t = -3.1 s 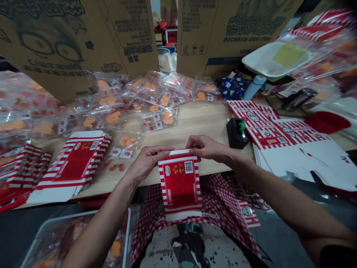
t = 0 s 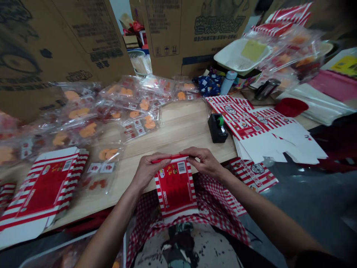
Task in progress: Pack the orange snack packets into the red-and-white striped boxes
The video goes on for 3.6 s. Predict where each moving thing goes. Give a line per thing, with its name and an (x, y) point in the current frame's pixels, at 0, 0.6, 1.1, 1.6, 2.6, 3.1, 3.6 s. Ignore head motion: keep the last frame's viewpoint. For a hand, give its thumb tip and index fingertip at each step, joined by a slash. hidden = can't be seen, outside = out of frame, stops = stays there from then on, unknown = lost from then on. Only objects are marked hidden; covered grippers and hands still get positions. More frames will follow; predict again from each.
red-and-white striped box: (176, 186) (177, 185) (175, 184) (178, 184) (172, 195) (170, 187) (155, 152)
left hand: (171, 160)/(171, 156) (175, 155)/(170, 158) (170, 155)/(167, 157) (172, 158)/(171, 159) (166, 172)/(173, 166) (167, 161)/(164, 163) (150, 178)/(143, 153)
right hand: (187, 158)/(178, 155) (221, 132)/(220, 133) (221, 126)/(221, 127) (218, 143)/(216, 143) (171, 165)/(170, 152) (175, 178)/(178, 152) (199, 149)/(195, 143)

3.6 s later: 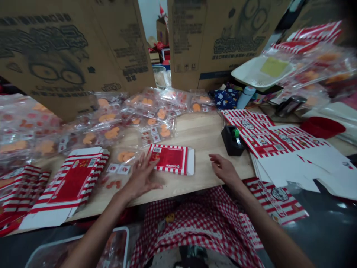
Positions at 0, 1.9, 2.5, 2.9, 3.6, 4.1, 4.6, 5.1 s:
red-and-white striped box: (170, 159) (127, 155) (166, 164) (168, 169) (163, 178) (165, 177) (174, 155) (177, 157)
orange snack packet: (157, 133) (194, 131) (202, 149) (210, 167) (197, 176) (187, 169) (165, 143) (173, 151)
left hand: (163, 184)/(159, 159) (115, 150)/(130, 148) (172, 181)/(167, 150) (178, 185)/(172, 156) (180, 197)/(180, 163) (185, 188)/(181, 158) (163, 147)/(149, 131) (163, 152)/(165, 143)
right hand: (214, 162)/(210, 155) (191, 133)/(204, 124) unknown

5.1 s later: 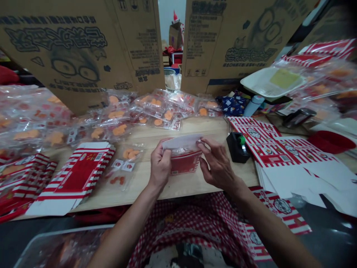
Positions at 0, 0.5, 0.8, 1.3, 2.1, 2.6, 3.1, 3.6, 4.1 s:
red-and-white striped box: (184, 158) (188, 156) (189, 155) (187, 158) (186, 164) (189, 165) (199, 162) (215, 153) (214, 152)
left hand: (170, 152)/(173, 143) (168, 149)/(170, 148) (171, 147)/(167, 146) (171, 152)/(170, 142) (176, 152)/(175, 146) (177, 168)/(182, 162) (188, 164)/(195, 158) (200, 154)/(200, 152) (198, 153)/(200, 153)
right hand: (203, 161)/(196, 145) (206, 156)/(205, 142) (205, 161)/(206, 147) (205, 153)/(202, 141) (202, 152)/(198, 153) (209, 166)/(204, 167) (216, 163)/(209, 155) (243, 149)/(243, 149) (241, 158)/(244, 163)

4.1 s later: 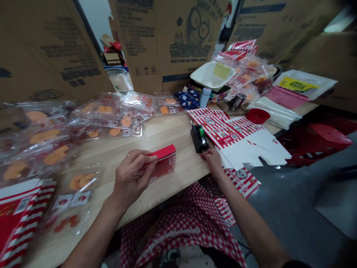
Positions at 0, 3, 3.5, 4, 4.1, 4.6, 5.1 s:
red-and-white striped box: (11, 220) (11, 220) (11, 220) outside (31, 191) (142, 161) (156, 179)
left hand: (155, 163)/(157, 162) outside outside outside outside (132, 198)/(141, 179) (157, 181)/(142, 165)

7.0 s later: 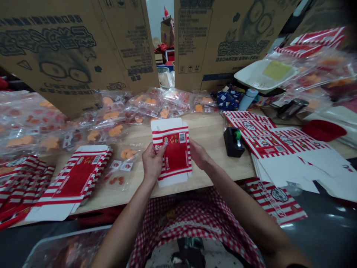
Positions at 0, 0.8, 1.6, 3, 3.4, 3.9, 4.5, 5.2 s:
red-and-white striped box: (172, 152) (175, 167) (179, 158) (185, 157) (185, 163) (182, 178) (183, 186) (185, 188)
left hand: (166, 144)/(164, 143) (169, 160)/(166, 145) (161, 163)/(155, 148) (179, 166)/(179, 174) (171, 157)/(175, 161) (169, 156)/(164, 147) (171, 157)/(169, 150) (181, 157)/(178, 155)
right hand: (189, 137)/(181, 141) (180, 161)/(181, 163) (188, 141)/(184, 143) (201, 133)/(190, 144) (199, 133)/(193, 146) (191, 153)/(192, 144) (193, 157)/(191, 151) (198, 156)/(199, 156)

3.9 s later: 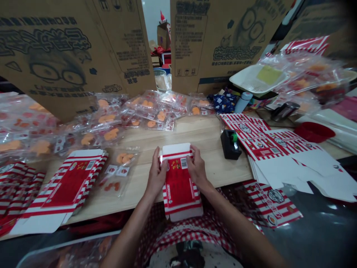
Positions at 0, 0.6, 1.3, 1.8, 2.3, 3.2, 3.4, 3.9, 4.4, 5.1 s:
red-and-white striped box: (180, 182) (181, 190) (187, 194) (187, 226) outside (191, 237) (188, 230) (184, 227) (183, 234) (172, 262)
left hand: (167, 160)/(162, 150) (169, 160)/(167, 154) (179, 161)/(176, 159) (180, 196)/(172, 187) (159, 251)/(154, 230) (174, 204)/(173, 191) (175, 199)/(174, 189) (169, 197)/(171, 190) (171, 206)/(170, 200) (163, 234)/(149, 204)
right hand: (189, 156)/(190, 147) (192, 160)/(189, 154) (197, 159)/(197, 160) unknown

